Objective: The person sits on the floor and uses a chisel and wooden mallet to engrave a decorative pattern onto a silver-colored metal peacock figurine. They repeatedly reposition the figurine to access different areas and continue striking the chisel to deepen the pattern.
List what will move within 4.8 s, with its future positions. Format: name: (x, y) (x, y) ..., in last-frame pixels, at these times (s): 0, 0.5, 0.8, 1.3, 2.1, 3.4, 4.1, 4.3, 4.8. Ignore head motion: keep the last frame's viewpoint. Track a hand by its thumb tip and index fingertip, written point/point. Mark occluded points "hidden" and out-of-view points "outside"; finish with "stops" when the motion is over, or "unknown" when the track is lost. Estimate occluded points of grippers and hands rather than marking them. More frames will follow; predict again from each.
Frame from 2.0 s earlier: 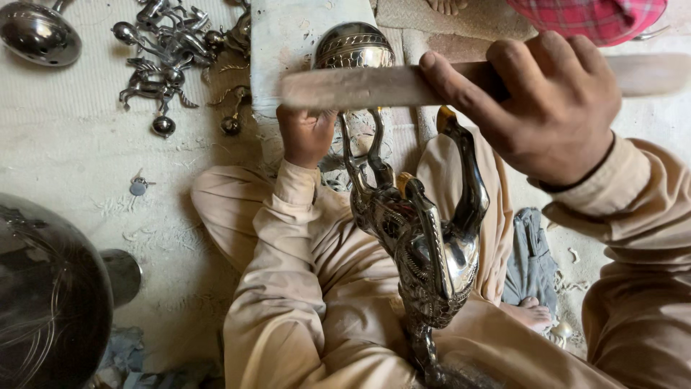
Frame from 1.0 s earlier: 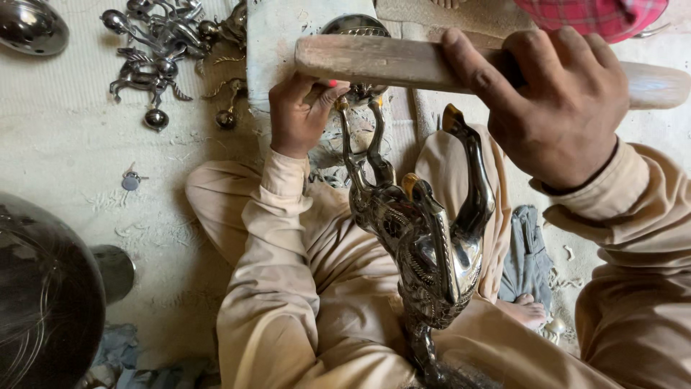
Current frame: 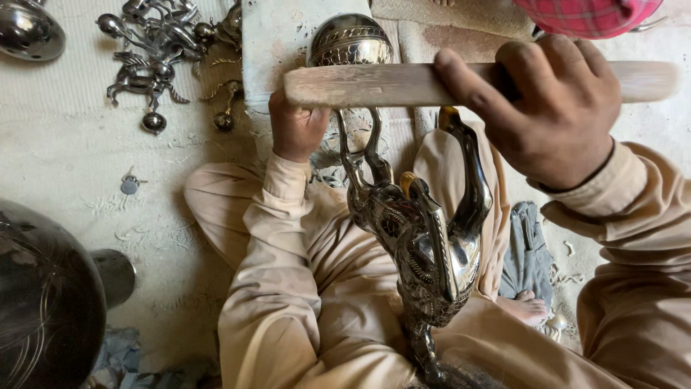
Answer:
large engraved silver horse figurine with ball base: (403, 221) (403, 221) (403, 221) (403, 221) (403, 221) (403, 221) (403, 221) (403, 221) (396, 243)
long wooden mallet stick: (480, 84) (487, 82) (471, 88) (483, 91) (463, 59) (469, 74) (501, 81) (517, 84) (506, 195)
small metal chisel with red band: hidden hidden hidden hidden hidden hidden hidden (283, 124) (308, 180)
left hand: (335, 89)/(328, 77) (334, 89)/(326, 79) (336, 92)/(327, 82) (337, 98)/(331, 91) (330, 85)/(311, 68) (331, 93)/(316, 79) (338, 97)/(328, 98) (306, 122)/(302, 114) (317, 184)/(330, 182)
right hand: (497, 77)/(456, 56) (498, 73)/(454, 54) (490, 83)/(451, 56) (477, 94)/(445, 68) (462, 57)/(415, 22) (453, 70)/(405, 39) (483, 77)/(440, 52) (502, 123)/(528, 71) (458, 270)/(499, 197)

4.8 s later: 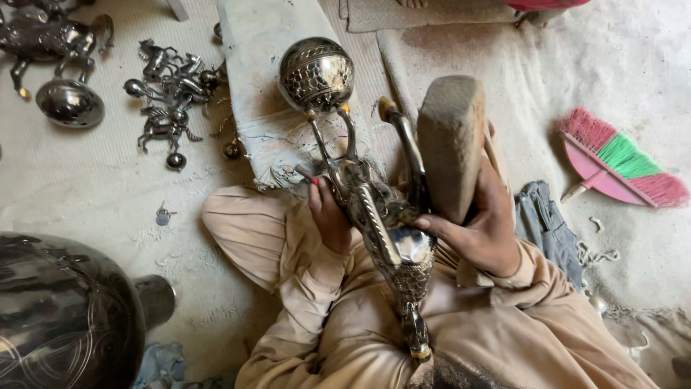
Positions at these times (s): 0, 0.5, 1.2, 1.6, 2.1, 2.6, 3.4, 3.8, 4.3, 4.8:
large engraved silver horse figurine with ball base: (380, 214) (420, 232) (332, 130) (325, 114) (328, 135) (333, 153) (336, 161) stops
long wooden mallet stick: (453, 151) (616, 151) (430, 45) (423, 63) (433, 115) (422, 142) (418, 62) (406, 60) (406, 53) (403, 55)
small metal chisel with red band: (313, 179) (320, 168) (243, 115) (242, 107) (253, 92) (255, 88) (303, 22) (309, 28) (303, 27) (298, 24)
left hand: (321, 181)/(334, 179) (330, 173)/(342, 179) (252, 112)/(255, 115) (248, 104)/(258, 112) (260, 94)/(266, 105) (264, 76)/(259, 67) (312, 35)/(313, 2) (317, 36)/(317, 20) (311, 33)/(303, 20) (313, 34)/(300, 17)
right hand: (425, 223)/(450, 154) (479, 192)/(520, 168) (385, 84)/(395, 80) (398, 88)/(397, 86) (402, 143)/(400, 129) (410, 144)/(406, 146) (431, 99)/(439, 46) (409, 74)/(417, 41) (410, 67)/(415, 35) (411, 68)/(413, 36)

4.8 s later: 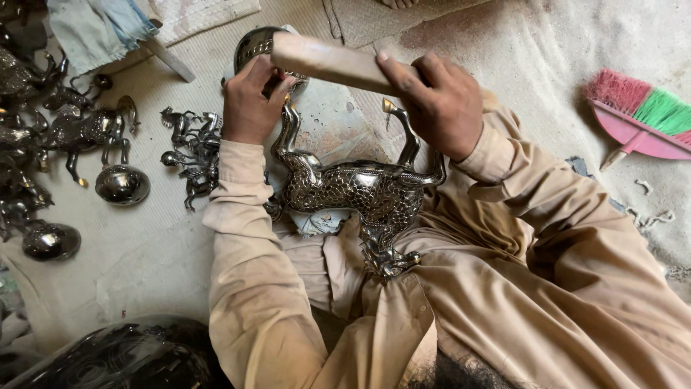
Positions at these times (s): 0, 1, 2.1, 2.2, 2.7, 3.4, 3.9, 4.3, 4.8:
long wooden mallet stick: (383, 73) (378, 65) (359, 54) (358, 54) (347, 55) (361, 52) (370, 48) (340, 65) (345, 60)
small metal chisel with red band: (280, 73) (261, 75) (271, 78) (270, 78) (272, 78) (274, 74) (267, 81) (270, 82) (272, 83)
left hand: (295, 77)/(280, 67) (277, 79)/(260, 63) (287, 83)/(273, 71) (287, 83)/(272, 71) (289, 82)/(274, 77) (290, 84)/(280, 70) (282, 81)/(260, 66) (283, 78)/(268, 74) (282, 79)/(268, 72)
right hand: (397, 81)/(387, 54) (406, 80)/(377, 38) (395, 60)/(347, 32) (393, 59)/(347, 35) (386, 52)/(344, 37) (393, 51)/(345, 31) (393, 44)/(346, 26) (379, 53)/(324, 50) (384, 57)/(326, 53)

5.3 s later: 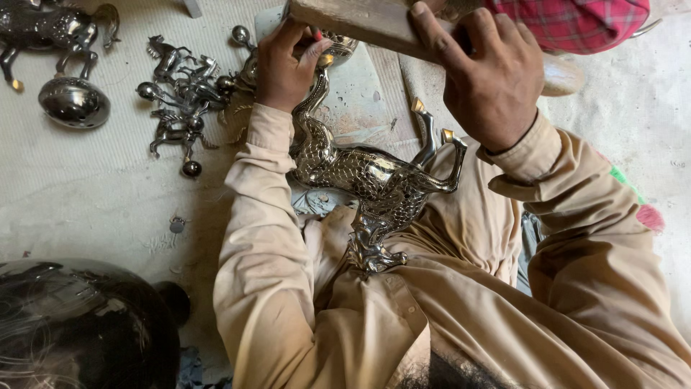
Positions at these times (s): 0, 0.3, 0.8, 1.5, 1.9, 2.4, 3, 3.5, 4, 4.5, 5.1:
large engraved silver horse figurine with ball base: (355, 171) (355, 171) (355, 171) (355, 171) (355, 171) (355, 171) (355, 171) (355, 171) (355, 171) (371, 165) (445, 239)
long wooden mallet stick: (434, 38) (429, 35) (443, 37) (441, 51) (443, 53) (444, 45) (453, 32) (489, 56) (539, 207) (561, 218) (561, 218)
small metal chisel with red band: (317, 36) (315, 33) (314, 32) (327, 41) (325, 39) (322, 37) (321, 25) (277, 33) (214, 156) (204, 122) (307, 251)
left hand: (328, 40)/(316, 33) (329, 40)/(315, 32) (329, 40)/(319, 25) (337, 46)/(330, 31) (335, 44)/(326, 31) (333, 44)/(323, 33) (333, 40)/(327, 20) (296, 49)/(286, 34) (219, 164)/(232, 161) (212, 133)/(228, 135) (313, 257)/(326, 258)
right hand: (461, 50)/(424, 14) (462, 47)/(429, 10) (463, 52)/(436, 11) (462, 56)/(444, 26) (464, 61)/(445, 33) (462, 56)/(445, 27) (459, 50)/(447, 3) (485, 77)/(474, 34) (518, 204)/(534, 194) (449, 121)/(439, 116) (458, 184)/(449, 173)

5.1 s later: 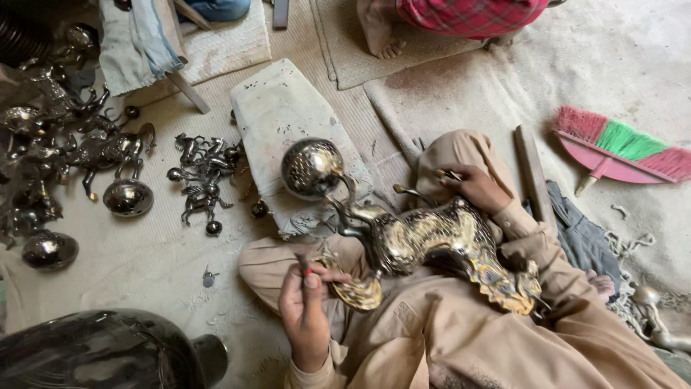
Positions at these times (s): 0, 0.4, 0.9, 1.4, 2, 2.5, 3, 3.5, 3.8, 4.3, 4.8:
long wooden mallet stick: (534, 182) (533, 169) (538, 184) (462, 132) (441, 130) (441, 103) (420, 115) (430, 119) (426, 128) (416, 128) (411, 137)
small metal chisel with red band: (306, 270) (310, 286) (307, 183) (331, 166) (347, 161) (335, 163) (335, 167) (335, 170) (320, 175) hidden hidden
left hand: (311, 274)/(324, 273) (310, 273)/(315, 262) (324, 186)/(316, 178) (337, 172)/(329, 151) (347, 169)/(347, 146) (342, 168)/(333, 160) (338, 175)/(329, 161) (343, 171)/(336, 164) (330, 177)/(320, 167) (332, 183)/(323, 173) (328, 190)/(321, 180)
right hand: (443, 178)/(435, 169) (485, 173)/(490, 161) (522, 189)/(545, 192) (470, 171)/(470, 127) (449, 165)/(439, 128) (431, 149)/(423, 116) (434, 159)/(412, 128) (432, 156)/(416, 129) (433, 162)/(416, 133) (428, 158)/(404, 136) (424, 174)/(399, 150)

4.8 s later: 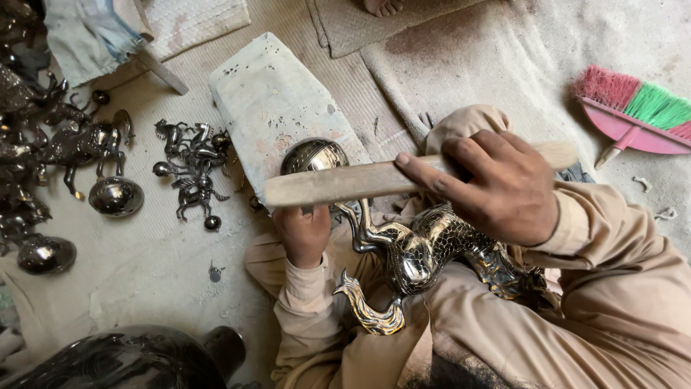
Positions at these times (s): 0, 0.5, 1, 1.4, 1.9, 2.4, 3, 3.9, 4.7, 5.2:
long wooden mallet stick: (421, 174) (417, 183) (436, 179) (430, 160) (418, 164) (427, 167) (429, 171) (431, 182) (431, 158) (407, 197)
left hand: (322, 190)/(312, 180) (319, 196)/(313, 186) (329, 194)/(324, 186) (317, 189)/(301, 181) (323, 186)/(313, 174) (325, 187)/(315, 175) (324, 191)/(315, 180) (322, 194)/(319, 186) (316, 193)/(300, 191) (319, 192)/(305, 190)
right hand: (433, 182)/(403, 161) (433, 185)/(409, 169) (442, 181)/(422, 168) (452, 174)/(431, 137) (435, 162)/(417, 142) (437, 168)/(419, 148) (439, 174)/(420, 156) (438, 186)/(421, 167) (442, 161)/(409, 139) (416, 189)/(373, 190)

